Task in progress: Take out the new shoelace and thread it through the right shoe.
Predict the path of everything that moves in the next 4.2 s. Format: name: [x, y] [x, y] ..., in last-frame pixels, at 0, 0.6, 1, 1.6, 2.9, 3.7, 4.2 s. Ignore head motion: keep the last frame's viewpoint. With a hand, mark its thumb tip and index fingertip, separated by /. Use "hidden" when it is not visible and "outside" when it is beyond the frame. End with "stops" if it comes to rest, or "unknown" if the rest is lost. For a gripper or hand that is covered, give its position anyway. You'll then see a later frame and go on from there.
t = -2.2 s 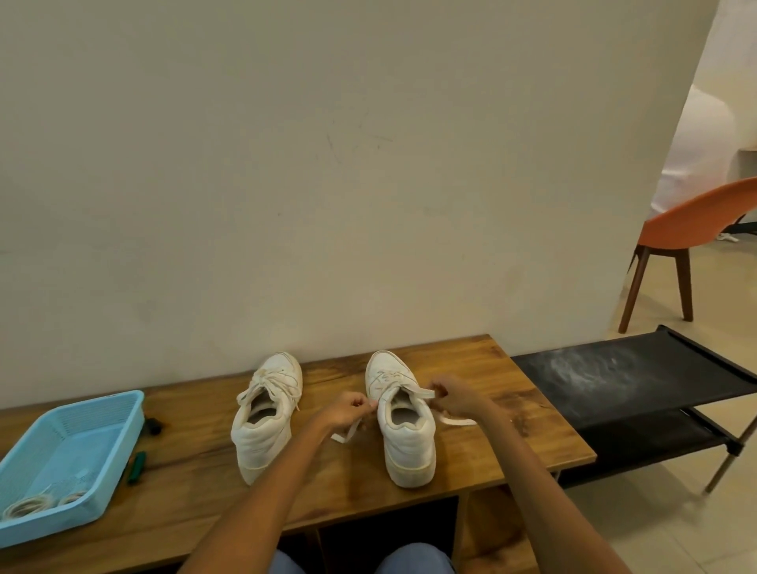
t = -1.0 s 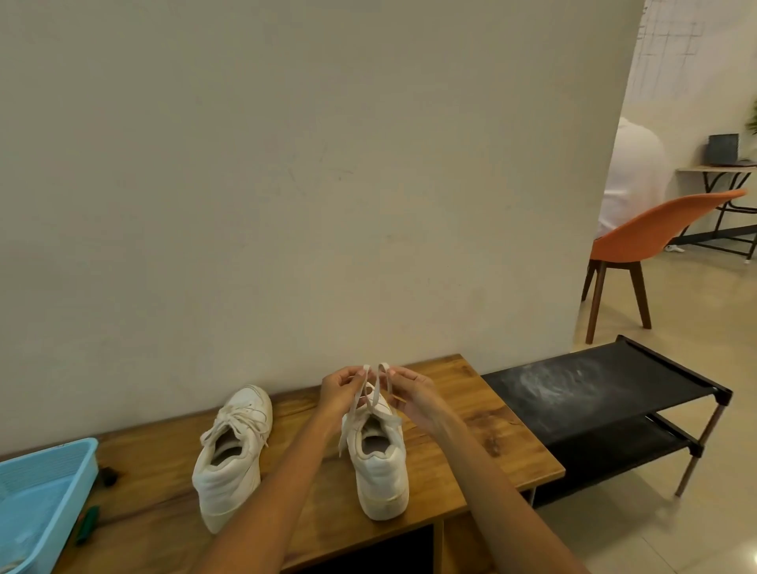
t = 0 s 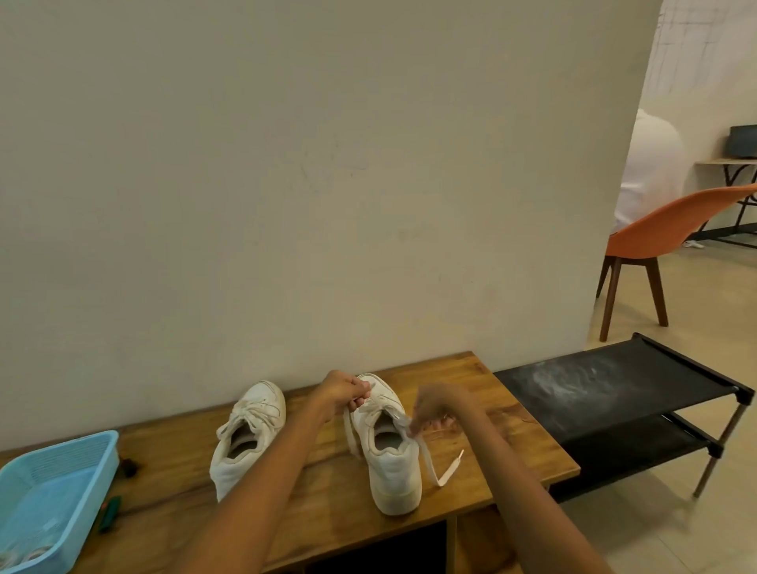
white shoelace: [381, 406] [384, 395] [389, 389] [381, 391] [383, 393] [382, 411] [375, 405]
left hand: [368, 386]/[369, 395] [379, 372]/[384, 372] [392, 383]/[384, 373] [383, 386]/[384, 383] [379, 390]/[380, 395] [360, 414]/[364, 417] [284, 414]/[282, 402]
right hand: [407, 432]/[423, 430] [401, 369]/[394, 373] [389, 378]/[386, 370] [384, 381]/[385, 383] [384, 392]/[384, 383] [421, 418]/[418, 421] [377, 410]/[404, 408]

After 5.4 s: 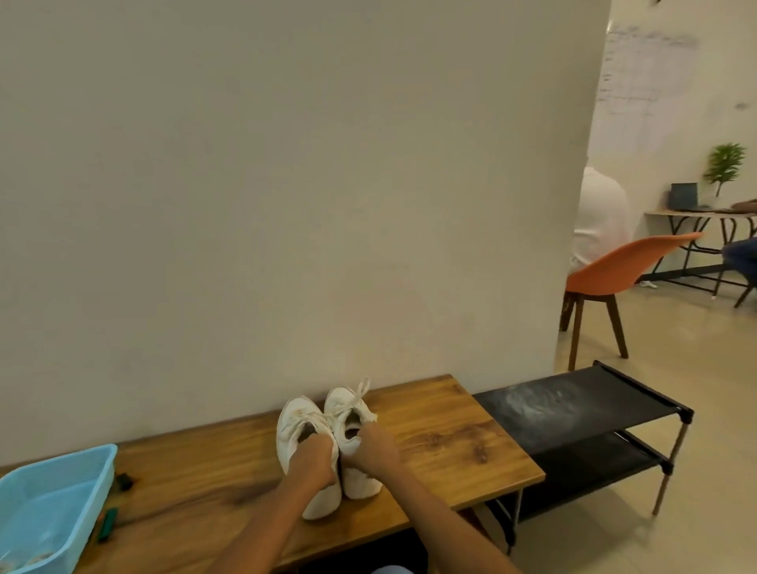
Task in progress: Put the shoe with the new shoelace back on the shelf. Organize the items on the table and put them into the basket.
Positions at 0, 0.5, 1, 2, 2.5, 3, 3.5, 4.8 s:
white sneaker: [351, 438] [545, 382] [553, 406] [474, 410] hidden hidden hidden hidden
white sneaker: [305, 450] [493, 379] [508, 405] hidden hidden hidden hidden hidden
white shoelace: [351, 404] [538, 350] [548, 384] hidden hidden hidden hidden hidden
small green object: [108, 523] [108, 523] [108, 523] [108, 523] [108, 523] hidden hidden [24, 525]
small black object: [124, 480] [124, 480] [124, 480] [124, 480] [124, 480] [122, 481] [120, 482] [63, 474]
left hand: [335, 468]/[325, 446] [531, 397]/[526, 393] [551, 421]/[542, 412] [210, 425]/[219, 416] outside [90, 502]/[97, 482] [100, 533]/[96, 499] [49, 523]/outside
right hand: [338, 452]/[347, 445] [538, 384]/[545, 379] [565, 423]/[571, 403] [276, 417]/[273, 396] [113, 521]/[119, 495] [142, 489]/[141, 459] [125, 493]/[121, 452] [67, 489]/[60, 458]

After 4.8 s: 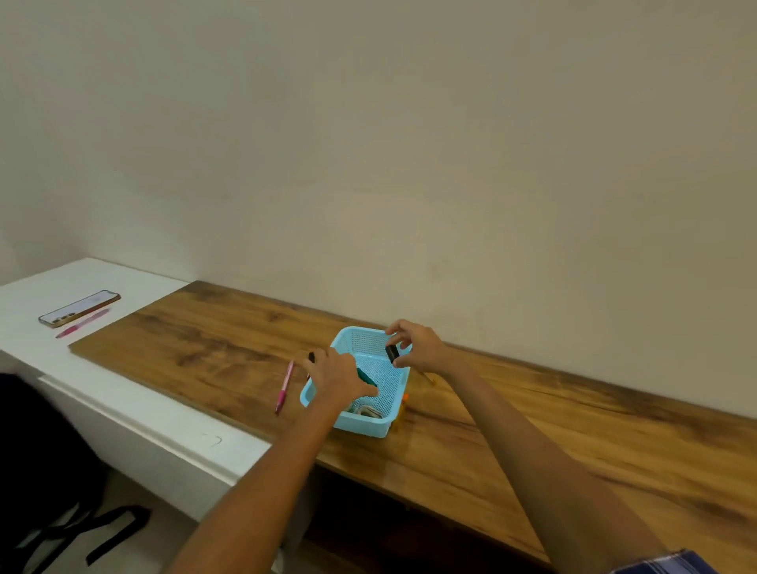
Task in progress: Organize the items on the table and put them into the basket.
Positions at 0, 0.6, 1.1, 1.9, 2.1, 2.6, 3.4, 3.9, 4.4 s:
small green object: [365, 379] hidden hidden [376, 398] stops
small black object: [393, 353] [379, 382] [377, 387] stops
small bottle with orange cap: hidden hidden hidden [406, 397] [407, 391] [411, 375] [418, 347] [355, 331] [369, 365]
thin white and orange tube: hidden hidden hidden [422, 370] [422, 370] [470, 385] [427, 359] [370, 336] [370, 360]
left hand: [381, 387]/[350, 373] [367, 398]/[351, 387] [377, 399]/[353, 385] [427, 404]/[428, 403] [415, 404]/[412, 401] [415, 413]/[411, 409] [431, 353]/[417, 344] [362, 333]/[364, 331] [352, 360]/[353, 366]
right hand: [393, 366]/[389, 336] [388, 384]/[363, 372] [376, 386]/[378, 378] [455, 377]/[450, 379] [434, 378]/[424, 364] [476, 396]/[472, 385] [430, 360]/[425, 353] [371, 346]/[374, 337] [382, 363]/[380, 358]

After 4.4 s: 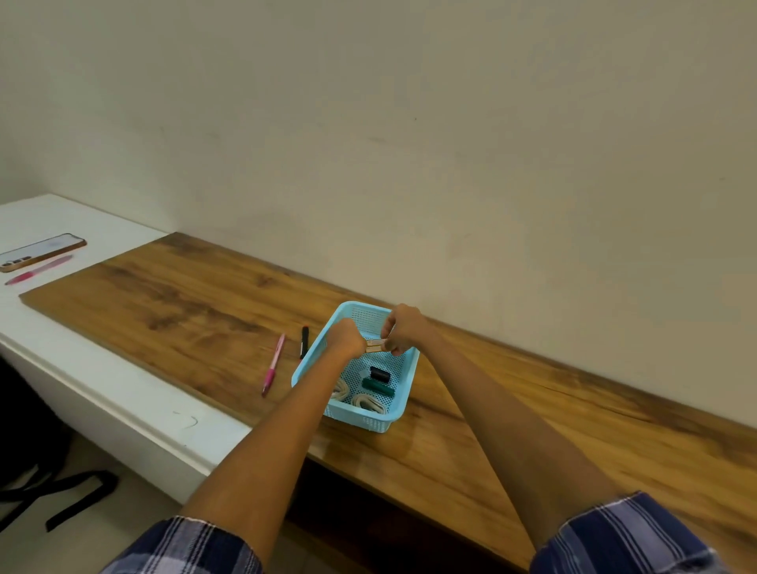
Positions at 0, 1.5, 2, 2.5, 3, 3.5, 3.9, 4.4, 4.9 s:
small bottle with orange cap: [374, 348] [382, 367] stops
thin white and orange tube: [375, 343] [387, 363] stops
pink pen: [273, 363] [273, 363] [273, 363] [269, 365] [368, 326] [387, 347] [371, 349] stops
black marker with red cap: [304, 344] [304, 344] [304, 344] [352, 312] [400, 280] [387, 314] [369, 327] [373, 337] [380, 334]
left hand: [354, 340]/[354, 347] [332, 312]/[342, 302] [266, 339]/[261, 346] [271, 350]/[268, 351] [354, 324]/[360, 321] [367, 340]/[377, 337] [345, 315]/[349, 312] [350, 325]/[352, 323] [359, 346]/[358, 339]
right hand: [388, 347]/[387, 341] [369, 324]/[361, 317] [291, 333]/[288, 337] [274, 329]/[280, 331] [414, 288]/[413, 281] [411, 313]/[403, 309] [392, 320]/[383, 314] [390, 331]/[384, 329] [398, 326]/[388, 323]

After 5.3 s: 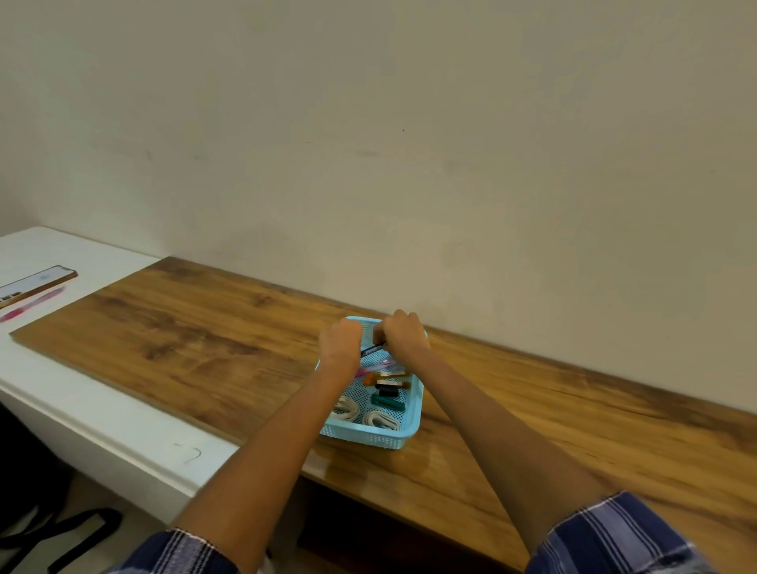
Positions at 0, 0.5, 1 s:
left hand: [347, 341]/[350, 332] [345, 352]/[350, 343] [325, 337]/[331, 321]
right hand: [388, 335]/[375, 334] [397, 335]/[379, 330] [417, 335]/[406, 328]

